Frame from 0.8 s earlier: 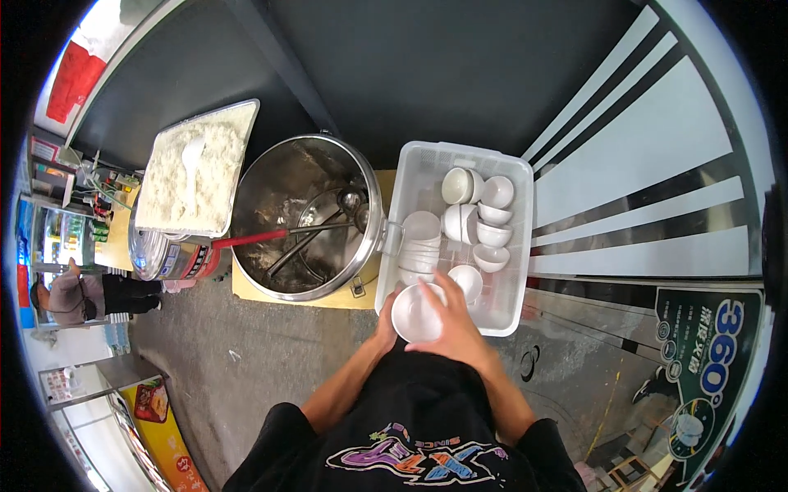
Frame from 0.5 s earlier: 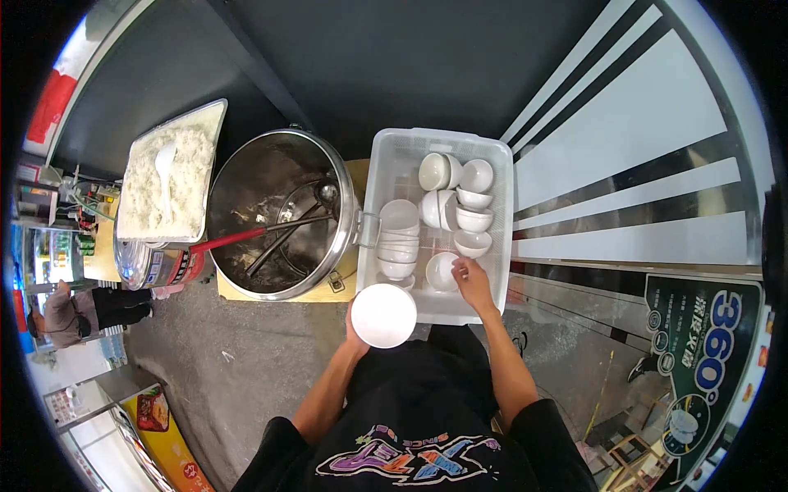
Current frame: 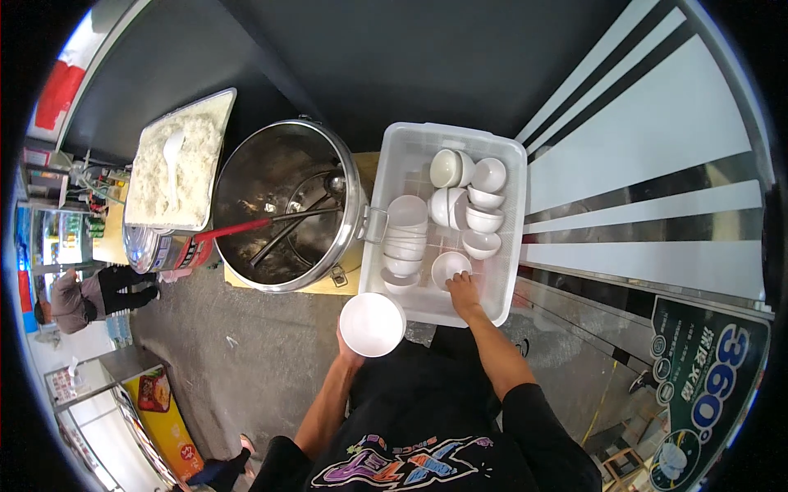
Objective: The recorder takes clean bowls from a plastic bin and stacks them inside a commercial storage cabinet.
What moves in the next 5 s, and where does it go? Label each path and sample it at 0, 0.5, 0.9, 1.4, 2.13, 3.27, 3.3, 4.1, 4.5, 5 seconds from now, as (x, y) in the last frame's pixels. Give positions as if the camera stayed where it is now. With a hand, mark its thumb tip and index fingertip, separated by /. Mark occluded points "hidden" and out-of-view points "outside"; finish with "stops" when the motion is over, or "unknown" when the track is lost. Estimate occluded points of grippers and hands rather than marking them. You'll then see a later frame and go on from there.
stack of white bowls: (372, 325) (377, 320) (390, 296) (384, 298) (375, 335) (396, 424) (397, 427) (425, 485) outside outside
white bowl: (451, 269) (441, 275) (394, 268) (344, 325) hidden hidden hidden hidden hidden hidden
left hand: (340, 313)/(362, 304) (343, 310)/(364, 298) (355, 283)/(376, 274) (359, 269)/(384, 264) (347, 302)/(374, 301) (363, 406)/(380, 393) (365, 409)/(382, 397) (403, 478)/(425, 457) outside/(469, 477) (520, 481)/(530, 467)
right hand: (452, 290)/(449, 285) (449, 285)/(446, 279) (439, 296)/(428, 285) (409, 342)/(393, 330) (379, 356)/(397, 317) (414, 444)/(422, 420) (413, 448)/(422, 425) outside/(456, 491) outside outside

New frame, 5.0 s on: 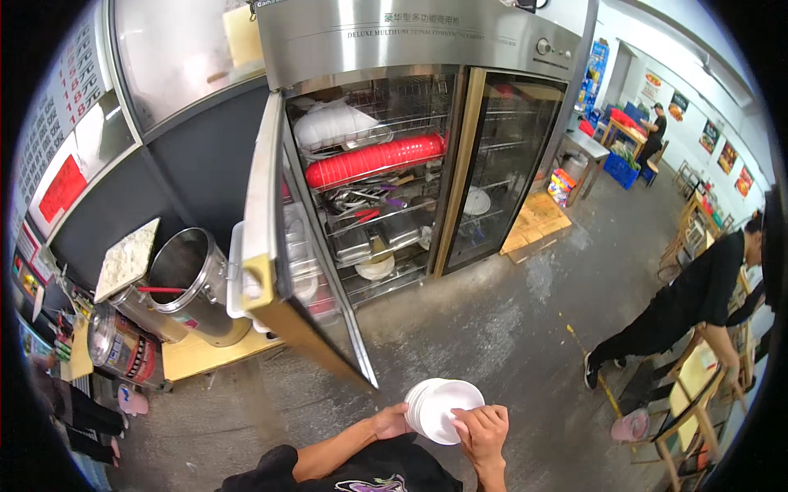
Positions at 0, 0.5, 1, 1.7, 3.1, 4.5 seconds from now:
stack of white bowls: (443, 411) (489, 307) (443, 207) (411, 112) (389, 103) (384, 115)
left hand: (405, 403)/(430, 400) (466, 317)/(462, 303) (458, 229)/(410, 198) (413, 133)/(379, 103) (387, 115)/(377, 103) (377, 126)/(378, 107)
right hand: (450, 420)/(457, 414) (475, 341)/(492, 307) (458, 237)/(456, 216) (420, 139)/(420, 128) (392, 120)/(392, 116) (386, 125)/(385, 120)

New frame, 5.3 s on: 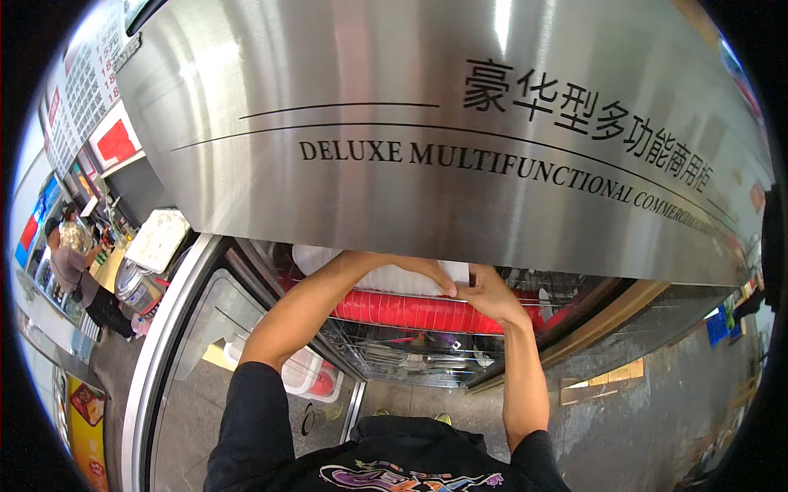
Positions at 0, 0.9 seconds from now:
right hand: (444, 288)/(445, 271) (465, 301)/(461, 291)

